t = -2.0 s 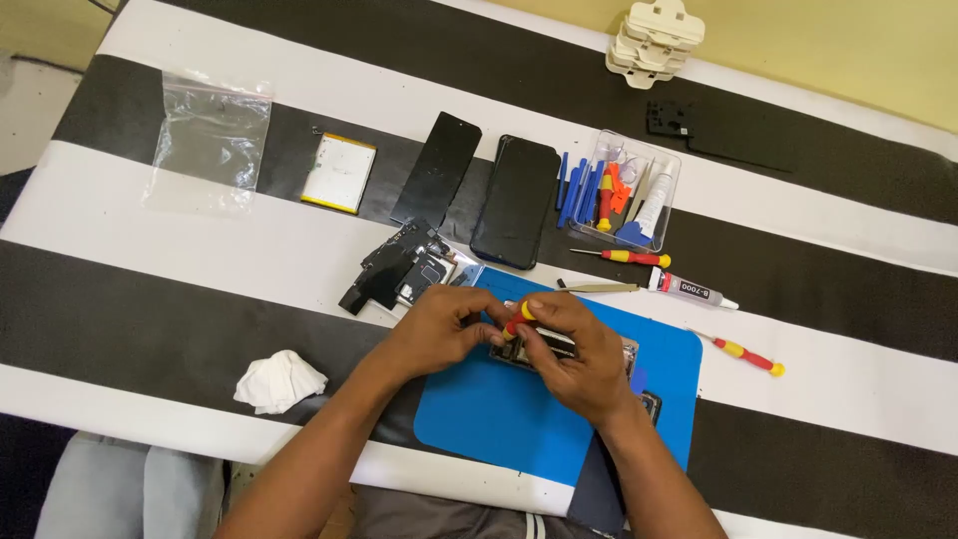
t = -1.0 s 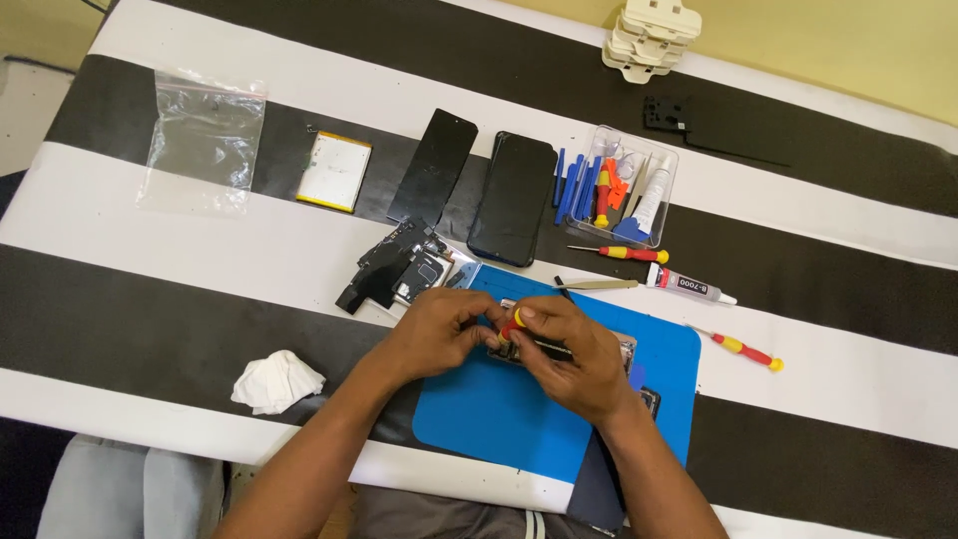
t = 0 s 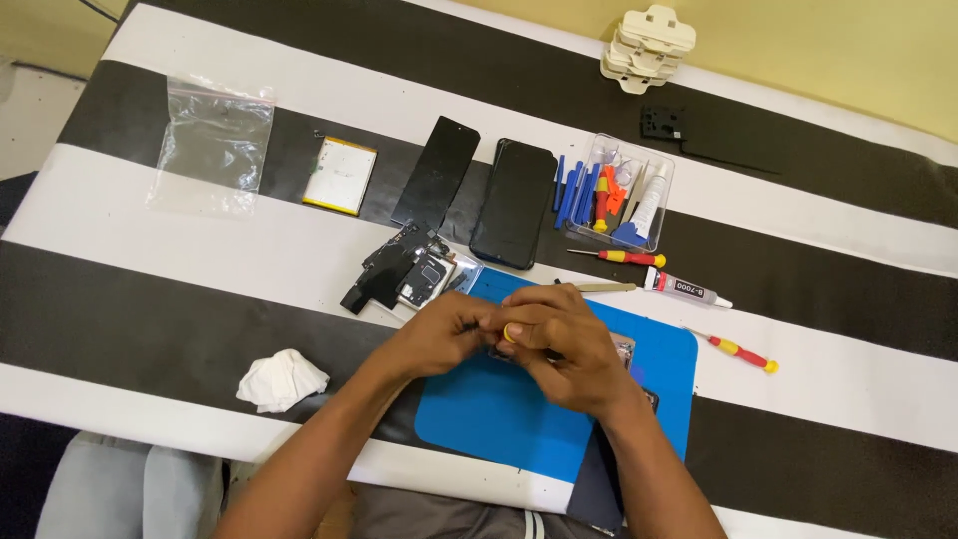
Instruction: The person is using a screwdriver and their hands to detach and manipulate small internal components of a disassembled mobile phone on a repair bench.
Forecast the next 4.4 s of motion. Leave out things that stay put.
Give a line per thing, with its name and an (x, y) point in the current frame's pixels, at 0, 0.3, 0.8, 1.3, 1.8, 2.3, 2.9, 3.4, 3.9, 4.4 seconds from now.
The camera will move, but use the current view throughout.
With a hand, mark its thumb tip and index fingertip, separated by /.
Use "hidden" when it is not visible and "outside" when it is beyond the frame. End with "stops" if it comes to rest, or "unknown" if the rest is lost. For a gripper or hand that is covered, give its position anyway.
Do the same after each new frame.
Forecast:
red and yellow screwdriver: (509, 335) (509, 334) (512, 336) (509, 333) (511, 335) (512, 334) (512, 334) (510, 335) (510, 334) (488, 318)
opened rose-gold phone: (618, 350) (624, 348) (624, 348) (624, 348) (624, 348) (624, 348) (624, 348) (624, 348) (624, 348) (559, 340)
left hand: (509, 334)/(493, 348) (503, 331)/(507, 347) (512, 360)/(527, 302) (513, 373)/(519, 328) (505, 345)/(523, 338) (518, 347)/(534, 325) (513, 357)/(519, 327) (516, 372)/(516, 328) (516, 362)/(532, 323) (519, 349)/(528, 325)
right hand: (496, 341)/(503, 340) (500, 339)/(508, 338) (504, 339)/(508, 341) (503, 336)/(505, 337) (504, 338)/(505, 337) (505, 337)/(507, 339) (508, 335)/(508, 335) (505, 339)/(506, 338) (504, 340)/(503, 335) (548, 350)/(552, 284)

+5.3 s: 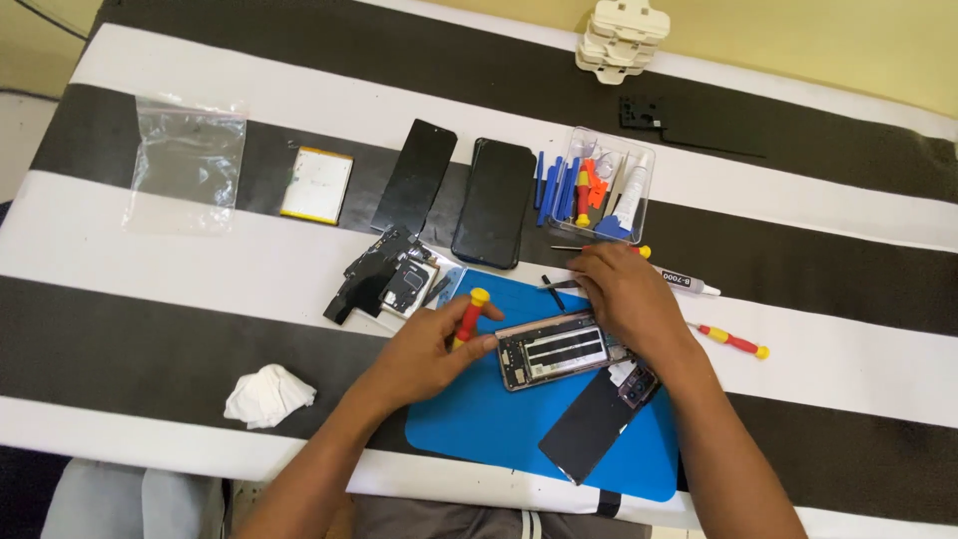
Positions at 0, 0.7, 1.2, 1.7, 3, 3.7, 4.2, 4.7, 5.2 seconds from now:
metal tweezers: (566, 284) (534, 365) (538, 363) (534, 367) stops
right hand: (580, 280)/(570, 269) (550, 371)/(533, 380) stops

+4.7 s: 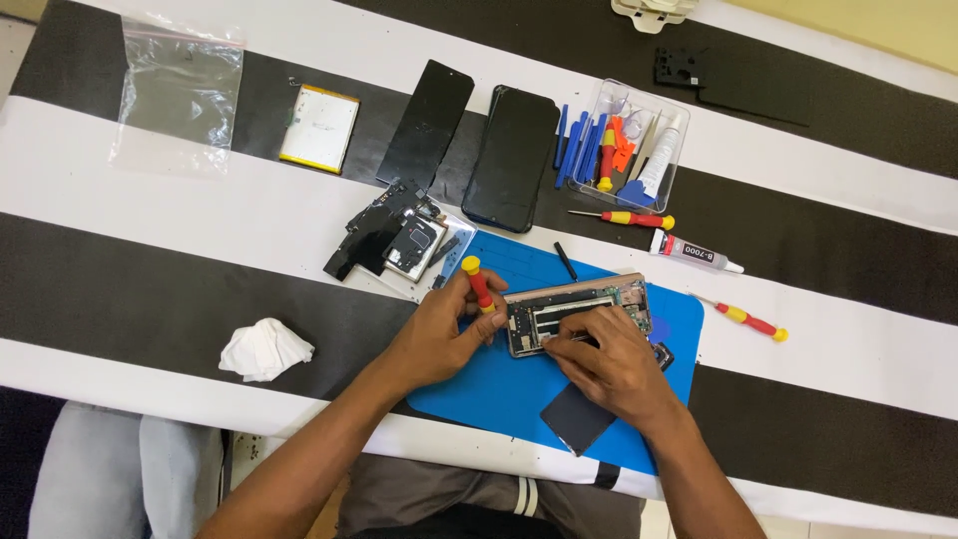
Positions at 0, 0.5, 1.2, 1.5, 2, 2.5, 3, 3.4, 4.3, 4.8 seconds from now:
red and yellow screwdriver: (479, 286) (480, 287) (480, 287) (480, 286) (447, 289) (349, 282) (416, 279) (427, 275) (376, 279) (483, 283)
metal tweezers: (548, 343) (546, 342) (546, 342) (546, 340) (548, 333) (465, 281) (446, 285) (449, 283) (570, 292) (560, 376)
left hand: (499, 313)/(502, 289) (500, 315)/(503, 290) (502, 315)/(502, 290) (501, 314)/(502, 287) (475, 315)/(475, 287) (381, 298)/(379, 273) (414, 302)/(414, 267) (429, 299)/(424, 261) (411, 297)/(387, 258) (511, 314)/(508, 259)
right hand: (556, 347)/(552, 350) (554, 348)/(548, 350) (552, 346)/(548, 351) (551, 344)/(549, 350) (559, 337)/(550, 338) (477, 281)/(477, 281) (448, 293)/(452, 288) (456, 289)/(457, 284) (581, 304)/(574, 297) (569, 386)/(568, 370)

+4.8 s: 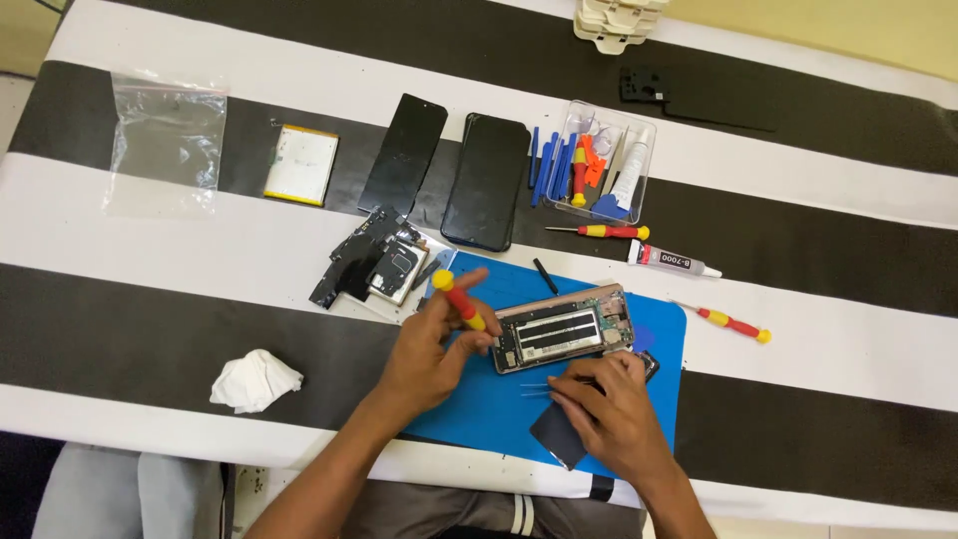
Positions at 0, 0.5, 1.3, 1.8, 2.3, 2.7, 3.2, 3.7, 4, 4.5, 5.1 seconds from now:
red and yellow screwdriver: (461, 302) (472, 310) (473, 318) (492, 332) (494, 332) (495, 333) (498, 340) (501, 348) (503, 344) (522, 342) (513, 337)
metal tweezers: (545, 389) (543, 384) (539, 388) (543, 390) hidden hidden hidden hidden hidden hidden (518, 376)
left hand: (489, 331)/(484, 277) (493, 334)/(489, 309) (495, 339)/(490, 319) (507, 355)/(498, 330) (515, 352)/(517, 315) (483, 320)/(490, 329) (509, 339)/(513, 334) (502, 337)/(517, 324) (509, 344)/(516, 331) (500, 329)/(510, 313) (498, 328)/(509, 315)
right hand: (555, 399)/(552, 383) (554, 394)/(552, 376) (550, 395)/(548, 375) (555, 398)/(550, 378) (470, 348)/(471, 338) (478, 337)/(462, 319) (505, 330)/(492, 338) (494, 344)/(486, 336) (505, 344)/(483, 327) (525, 340)/(530, 312) (527, 338)/(527, 310)

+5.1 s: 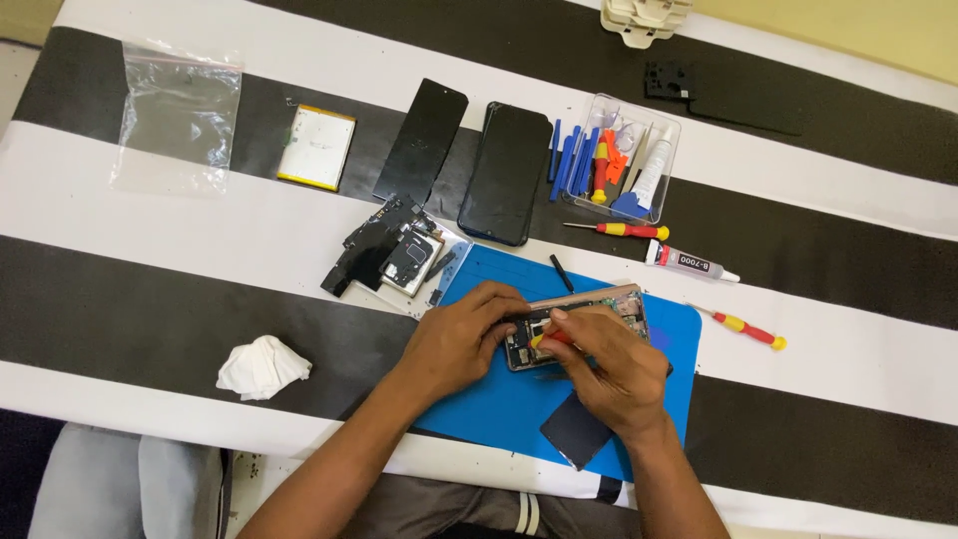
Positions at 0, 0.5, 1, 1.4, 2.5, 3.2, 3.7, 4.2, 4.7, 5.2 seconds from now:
red and yellow screwdriver: (552, 337) (559, 341) (571, 339) (675, 303) (690, 267) stops
metal tweezers: (554, 379) (554, 379) (554, 379) (554, 379) (594, 375) (680, 311) (683, 292) (696, 275) (707, 290) hidden
opened rose-gold phone: (572, 325) (573, 328) (573, 327) (584, 328) (597, 325) (608, 324) (622, 314) (628, 310) (611, 320) (607, 324)
left hand: (514, 325)/(526, 312) (514, 326)/(526, 313) (516, 324)/(526, 312) (522, 334)/(529, 305) (527, 388)/(527, 304) (539, 343)/(540, 302) (573, 314)/(583, 302) (577, 310)/(582, 304) (576, 305)/(584, 313) (575, 300)/(584, 310)
right hand: (547, 337)/(552, 308) (551, 335)/(560, 309) (560, 338)/(575, 311) (678, 300)/(709, 285) (581, 397)/(577, 372) (645, 341)/(638, 319) (637, 326)/(630, 311) (639, 328)/(634, 316) (643, 340)/(638, 321) (596, 320)/(596, 312)

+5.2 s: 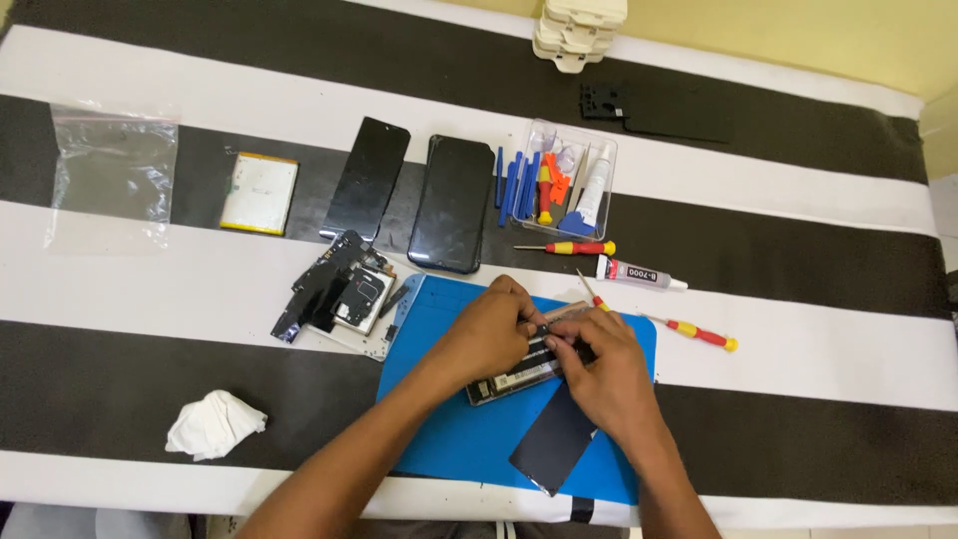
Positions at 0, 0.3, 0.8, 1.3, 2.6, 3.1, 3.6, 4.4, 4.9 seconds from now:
opened rose-gold phone: (533, 359) (532, 362) (529, 364) (527, 368) (531, 373) (525, 377) stops
left hand: (529, 323)/(539, 332) (530, 328)/(536, 337) (529, 327)/(537, 334) (531, 333)/(530, 338) (529, 338)/(529, 346) (531, 340)/(528, 345) (540, 343)/(531, 339) stops
right hand: (549, 342)/(549, 334) (551, 340)/(551, 336) (543, 339)/(544, 327) (549, 335)/(553, 332) (558, 345)/(559, 338) (561, 345)/(562, 342) (559, 349)/(559, 346) (382, 308)/(400, 308) (397, 308)/(399, 308)

